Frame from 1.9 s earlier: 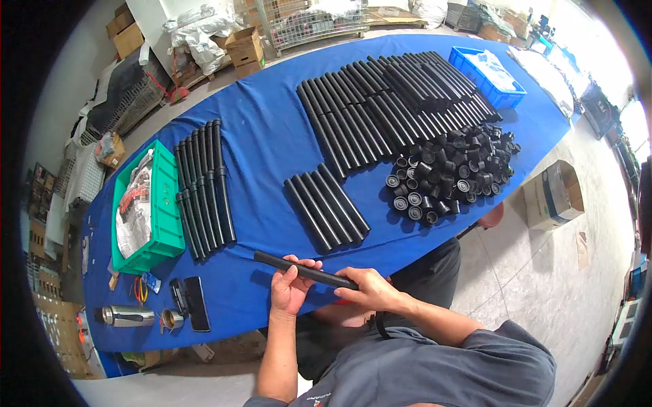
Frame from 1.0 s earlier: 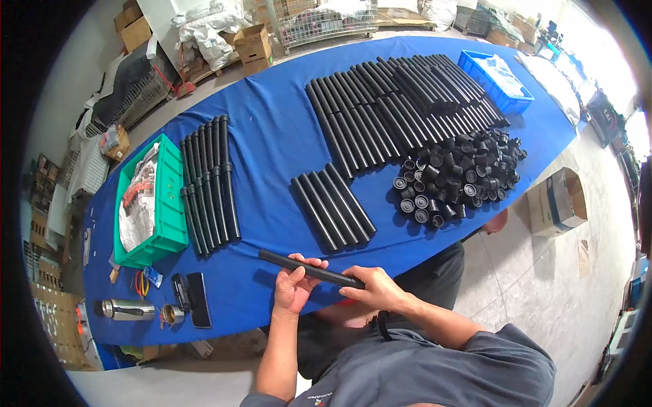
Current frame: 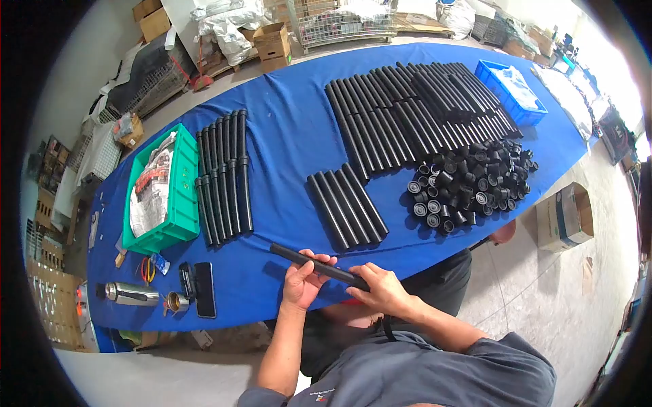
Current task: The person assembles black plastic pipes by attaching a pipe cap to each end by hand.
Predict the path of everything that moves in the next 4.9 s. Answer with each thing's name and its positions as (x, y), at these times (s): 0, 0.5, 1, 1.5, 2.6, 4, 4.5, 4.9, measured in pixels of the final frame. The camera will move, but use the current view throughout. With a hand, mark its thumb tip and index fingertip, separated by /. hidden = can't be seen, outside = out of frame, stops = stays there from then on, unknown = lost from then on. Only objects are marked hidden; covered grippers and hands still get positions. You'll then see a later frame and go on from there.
black plastic pipe with cap: (321, 267) (322, 266) (322, 266) (323, 267) (323, 267) (320, 258) (319, 273) (217, 195)
left hand: (309, 263)/(311, 252) (310, 259)/(314, 253) (310, 262)/(314, 254) (311, 263)/(314, 254) (311, 263)/(314, 254) (324, 279)/(325, 277) (323, 280)/(328, 265) (223, 205)/(212, 200)
right hand: (351, 290)/(353, 272) (353, 289)/(354, 271) (353, 291)/(352, 276) (352, 293)/(351, 275) (353, 289)/(355, 272) (356, 274)/(355, 259) (357, 284)/(352, 265) (358, 276)/(355, 250)

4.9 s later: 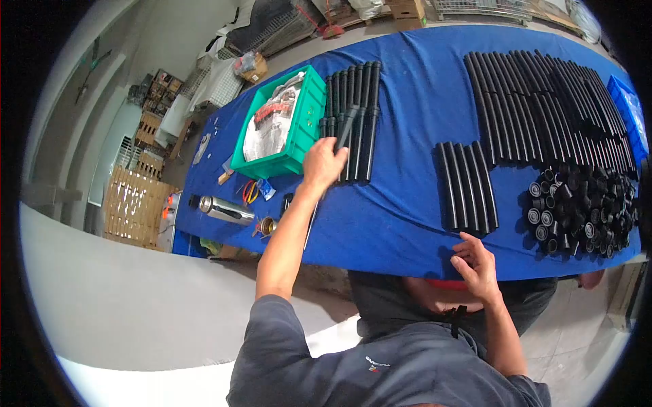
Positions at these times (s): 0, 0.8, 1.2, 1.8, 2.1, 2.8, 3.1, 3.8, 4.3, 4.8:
black plastic pipe with cap: (341, 138) (322, 150) (322, 151) (321, 150) (321, 150) hidden hidden (323, 152) stops
black plastic pipe: (447, 187) (447, 187) (447, 187) (447, 187) (447, 187) (447, 187) (447, 187) (447, 187) (432, 190) (425, 191)
left hand: (345, 150)/(334, 142) (327, 146)/(317, 149) (328, 146)/(319, 150) (327, 145)/(319, 148) (327, 148)/(316, 144) (333, 88)/(325, 90) (333, 89)/(327, 91) (412, 130)/(405, 113) (438, 185)/(424, 172) (432, 183)/(422, 163)
right hand: (454, 261)/(461, 234) (457, 256)/(458, 242) (458, 256)/(458, 242) (458, 255)/(458, 242) (458, 256)/(459, 244) (457, 258)/(460, 247) (456, 258)/(459, 247) (456, 256)/(460, 246) (456, 258)/(459, 246) (568, 200)/(564, 172)

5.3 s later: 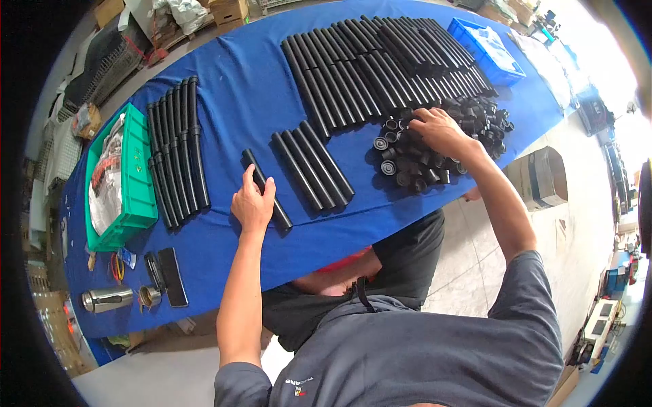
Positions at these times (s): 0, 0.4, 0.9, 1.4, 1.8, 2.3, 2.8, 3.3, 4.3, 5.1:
right hand: (425, 137)/(412, 125) (402, 142)/(388, 125) (371, 166)/(354, 151) (378, 184)/(374, 177) (407, 115)/(408, 105) (415, 104)/(414, 87) (420, 120)/(420, 104) (431, 116)/(421, 103) (339, 154)/(330, 135) (365, 126)/(367, 112)

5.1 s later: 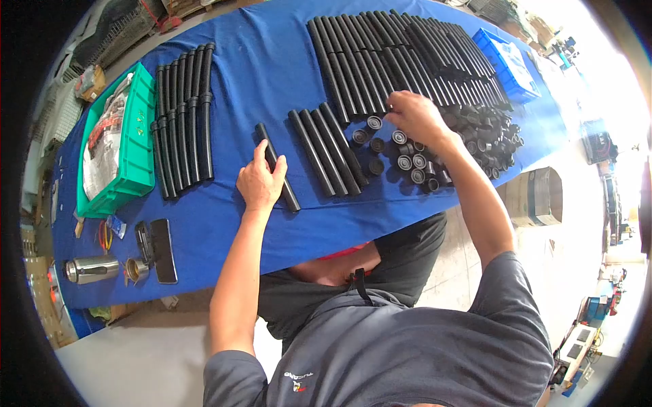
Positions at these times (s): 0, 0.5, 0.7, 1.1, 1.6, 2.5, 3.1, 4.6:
right hand: (389, 117)/(393, 104) (400, 152)/(417, 150) (401, 150)/(415, 149) (396, 148)/(408, 146) (436, 123)/(439, 122) (437, 165)/(433, 157) (436, 180)/(434, 166) (406, 194)/(407, 184)

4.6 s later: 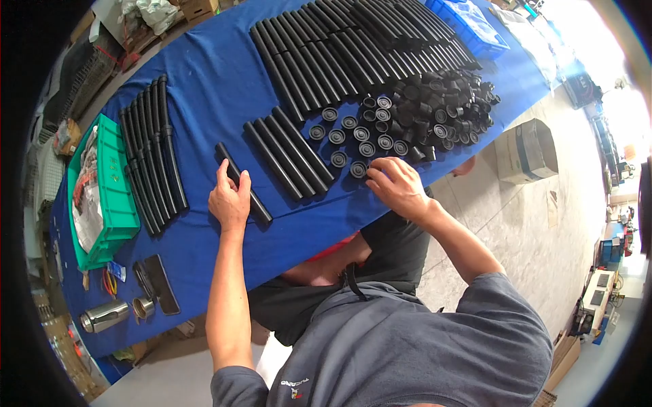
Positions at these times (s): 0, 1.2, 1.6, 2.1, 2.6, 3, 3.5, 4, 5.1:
black pipe cap: (417, 155) (416, 156) (390, 166) stops
black pipe cap: (430, 154) (430, 154) (430, 154) (430, 154) (420, 162) (411, 160) stops
right hand: (374, 182)/(372, 171) (421, 167)/(422, 157) (395, 164)/(397, 164) (428, 159)/(442, 150) (419, 170)/(424, 155) (417, 140)/(419, 131) (367, 105)/(372, 100) (353, 108)/(354, 105) (339, 130)/(336, 113)

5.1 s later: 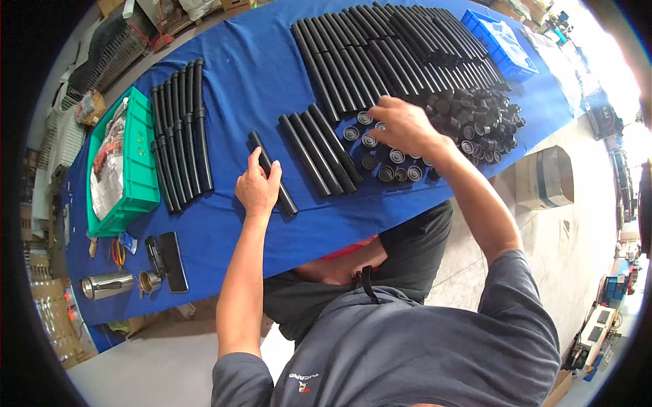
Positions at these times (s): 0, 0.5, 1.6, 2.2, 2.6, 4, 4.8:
black plastic pipe: (274, 173) (274, 174) (281, 223) (302, 236) (299, 245) (296, 235) (299, 234)
black pipe cap: (350, 133) (357, 129) (369, 198) stops
left hand: (276, 163)/(259, 149) (276, 164)/(258, 151) (275, 202)/(270, 202) (293, 247)/(287, 221) (291, 264)/(288, 246) (291, 241)/(283, 225) (289, 247)/(306, 235)
right hand: (374, 134)/(372, 117) (358, 141)/(358, 118) (321, 252)/(308, 221) (316, 248)/(303, 225) (321, 252)/(306, 231) (318, 247)/(305, 225) (316, 244)/(310, 227)

